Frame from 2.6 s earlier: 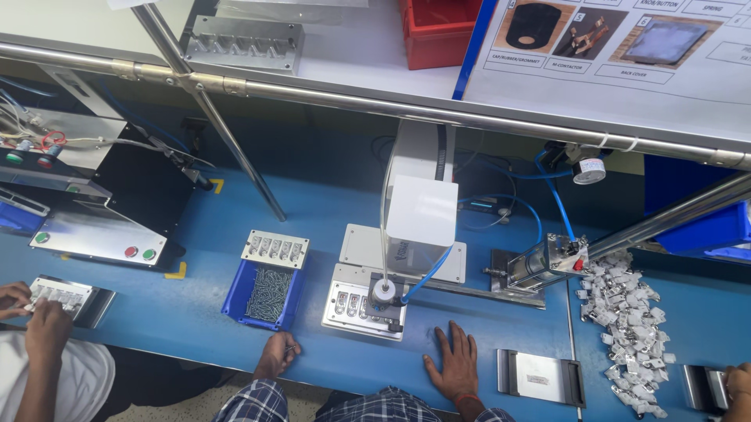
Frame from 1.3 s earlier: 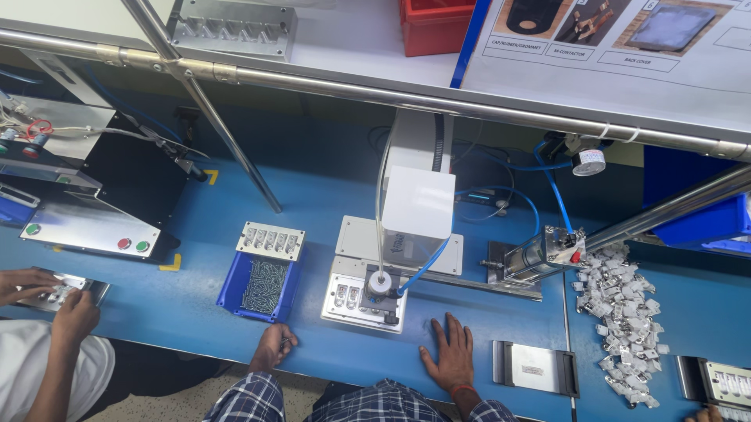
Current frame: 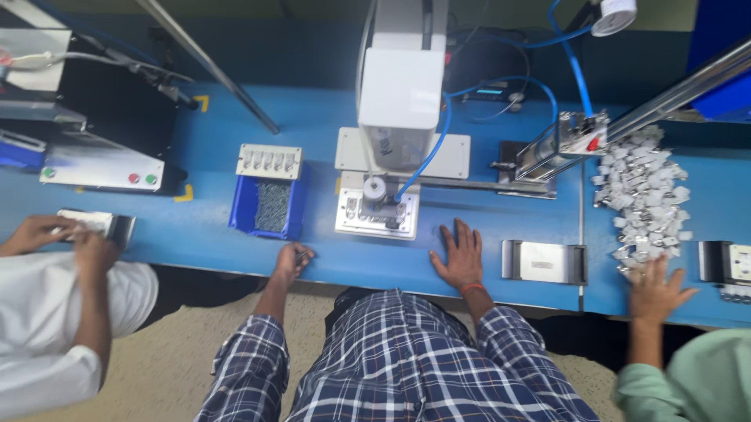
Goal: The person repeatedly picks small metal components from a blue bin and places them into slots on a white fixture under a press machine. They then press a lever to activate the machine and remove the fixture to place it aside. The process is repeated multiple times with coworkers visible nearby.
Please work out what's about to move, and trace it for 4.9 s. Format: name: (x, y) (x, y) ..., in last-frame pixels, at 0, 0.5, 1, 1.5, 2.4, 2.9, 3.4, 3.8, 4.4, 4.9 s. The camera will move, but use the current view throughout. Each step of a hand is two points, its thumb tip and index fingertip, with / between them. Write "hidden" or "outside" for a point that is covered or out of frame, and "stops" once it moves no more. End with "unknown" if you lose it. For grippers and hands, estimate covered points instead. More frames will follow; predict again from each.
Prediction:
handful of small metal springs: (300, 257) (347, 272) (341, 255) (341, 261) (381, 269) (376, 272) (348, 255) (339, 247) (333, 243) (331, 239)
left hand: (307, 239)/(318, 249) (345, 262)/(356, 255) (339, 252)/(350, 249) (347, 249)/(356, 256) (382, 260)/(389, 264) (382, 268)/(385, 281) (350, 251)/(362, 256) (341, 247)/(353, 248) (332, 244)/(342, 243) (330, 240)/(340, 242)
right hand: (429, 250)/(442, 222) (418, 248)/(416, 243) (338, 261)/(339, 245) (367, 256)/(368, 253) (391, 266)/(393, 262) (413, 242)/(410, 237) (419, 214)/(423, 210) (441, 210)/(440, 209) (385, 211)/(388, 205) (379, 214)/(381, 210)

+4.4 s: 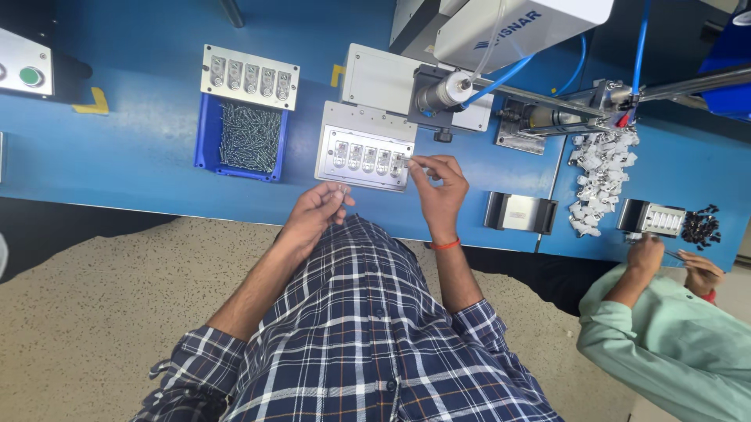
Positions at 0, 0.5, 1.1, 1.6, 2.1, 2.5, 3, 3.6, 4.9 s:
handful of small metal springs: (340, 192) (337, 187) (366, 189) (352, 179) (357, 181) (358, 182) (367, 178) (357, 179) (330, 171)
left hand: (340, 193)/(350, 193) (336, 188)/(347, 191) (368, 188)/(372, 191) (353, 177)/(364, 182) (362, 184)/(370, 181) (363, 184)/(372, 185) (367, 185)/(374, 182) (348, 189)/(356, 172) (339, 175)/(328, 159)
right hand: (410, 165)/(415, 158) (401, 167)/(405, 162) (378, 195)/(377, 187) (396, 165)/(398, 157) (392, 163)/(394, 153) (390, 163)/(390, 157) (387, 176)/(386, 166) (382, 156)/(383, 150) (375, 155)/(376, 146)

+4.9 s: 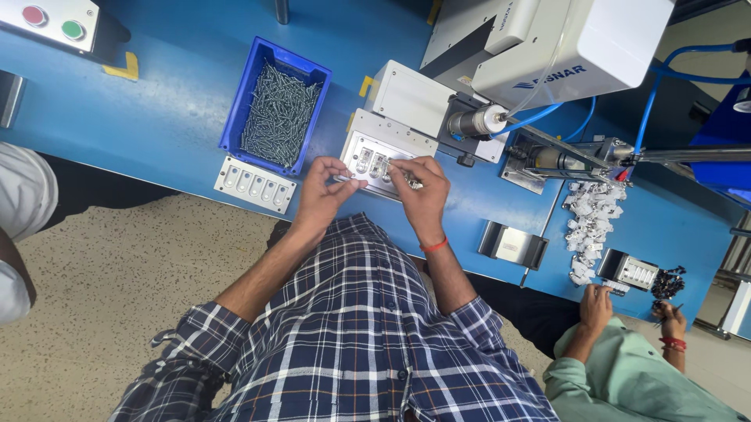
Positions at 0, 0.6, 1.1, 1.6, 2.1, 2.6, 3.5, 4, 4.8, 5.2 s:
white five-slot fixture plate: (385, 166) (385, 166) (385, 166) (385, 166) (385, 166) (387, 163) (276, 126) (282, 123) (285, 91) (293, 87)
white five-slot fixture plate: (255, 184) (255, 184) (255, 184) (255, 184) (255, 184) (255, 184) (255, 184) (263, 177) (478, 195) (524, 205)
left hand: (353, 184)/(344, 167) (358, 187)/(350, 169) (366, 184)/(356, 151) (326, 172)/(315, 146) (331, 176)/(320, 151) (337, 178)/(333, 161) (278, 116)/(288, 112) (275, 117)/(283, 114) (273, 79)/(282, 80) (295, 131)/(291, 99)
right hand: (391, 170)/(394, 162) (377, 184)/(376, 171) (381, 174)/(380, 167) (370, 158)/(373, 154) (377, 158)/(377, 150) (379, 187)/(393, 137) (278, 151)/(268, 90) (297, 218)/(277, 182) (481, 199)/(494, 190) (486, 190)/(493, 187)

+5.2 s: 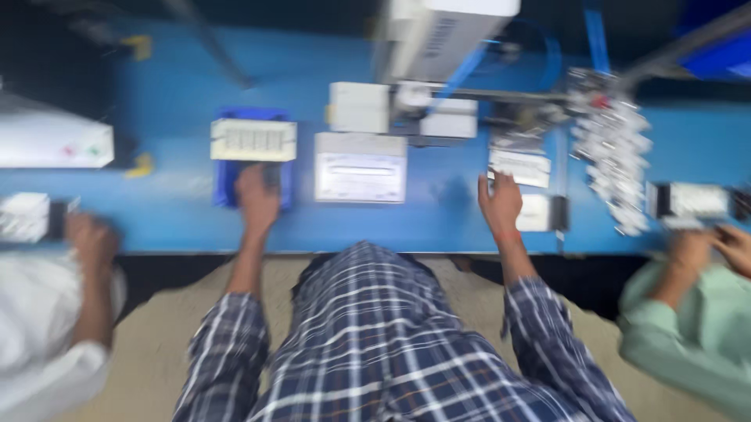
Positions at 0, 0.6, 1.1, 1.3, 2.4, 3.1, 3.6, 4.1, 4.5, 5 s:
left hand: (275, 175)/(262, 149) (274, 170)/(268, 150) (259, 159)/(262, 147) (249, 159)/(260, 152) (243, 150)/(255, 151) (282, 168)/(276, 156) (273, 152)/(269, 152) (264, 154)/(266, 146) stops
right hand: (476, 166)/(484, 162) (396, 213)/(425, 178) stops

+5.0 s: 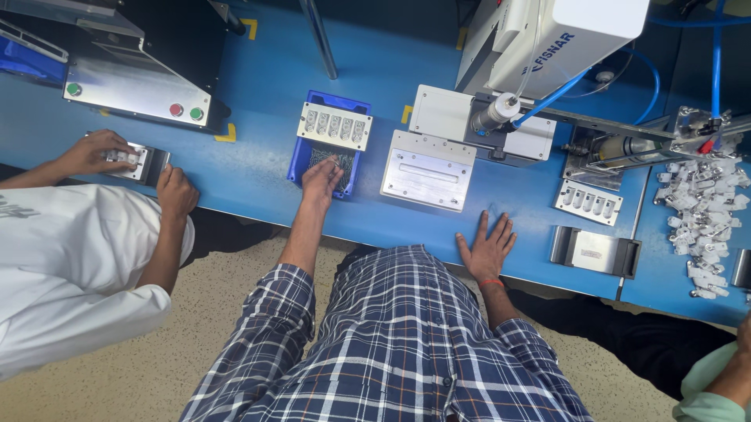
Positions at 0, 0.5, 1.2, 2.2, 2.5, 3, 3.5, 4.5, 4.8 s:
handful of small metal springs: (332, 171) (332, 169) (332, 171) (329, 179) (341, 185) (362, 210) (354, 238) hidden hidden
left hand: (340, 145)/(342, 140) (338, 145)/(341, 135) (340, 145)/(343, 137) (321, 159)/(326, 160) (337, 165)/(340, 167) (363, 194)/(366, 187) (361, 214)/(364, 219) (329, 269)/(339, 272) (336, 273)/(347, 275)
right hand: (448, 221)/(487, 191) (449, 221)/(488, 191) (449, 222)/(487, 193) (450, 222)/(488, 193) (451, 222)/(488, 194) (452, 226)/(489, 198) (456, 229)/(491, 202) (454, 239)/(480, 215) (541, 240)/(580, 209)

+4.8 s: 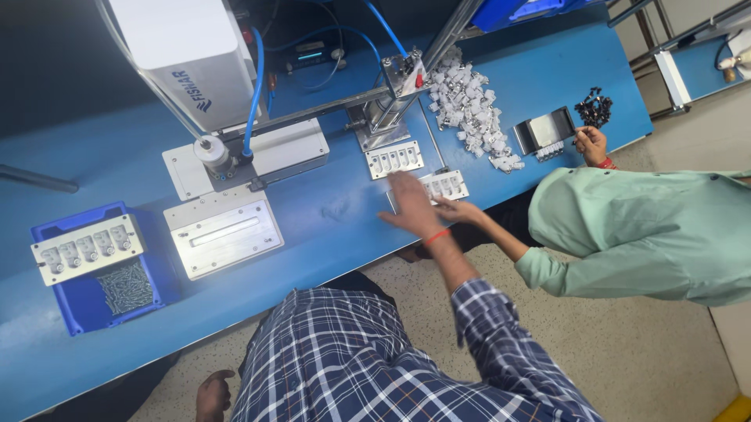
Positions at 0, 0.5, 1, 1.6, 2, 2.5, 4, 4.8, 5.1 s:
white five-slot fixture plate: (439, 188) (434, 190) (273, 238) (225, 232) stops
white five-slot fixture plate: (170, 332) (170, 332) (170, 332) (170, 332) (170, 332) (170, 332) (294, 243) (375, 162) (375, 162)
left hand: (225, 369)/(240, 360) (240, 372)/(253, 367) (229, 379)/(242, 371) (222, 388)/(235, 380) (215, 381)/(231, 373) (188, 370)/(201, 363) (226, 296)/(232, 297) (233, 288)/(244, 271) (237, 282)/(249, 260)
right hand: (377, 214)/(387, 170) (428, 208)/(419, 176) (294, 257)/(269, 216) (238, 261)/(206, 214) (300, 134)/(299, 122) (266, 74)/(256, 44) (297, 235)/(298, 216) (295, 265)/(291, 260) (244, 302)/(233, 290)

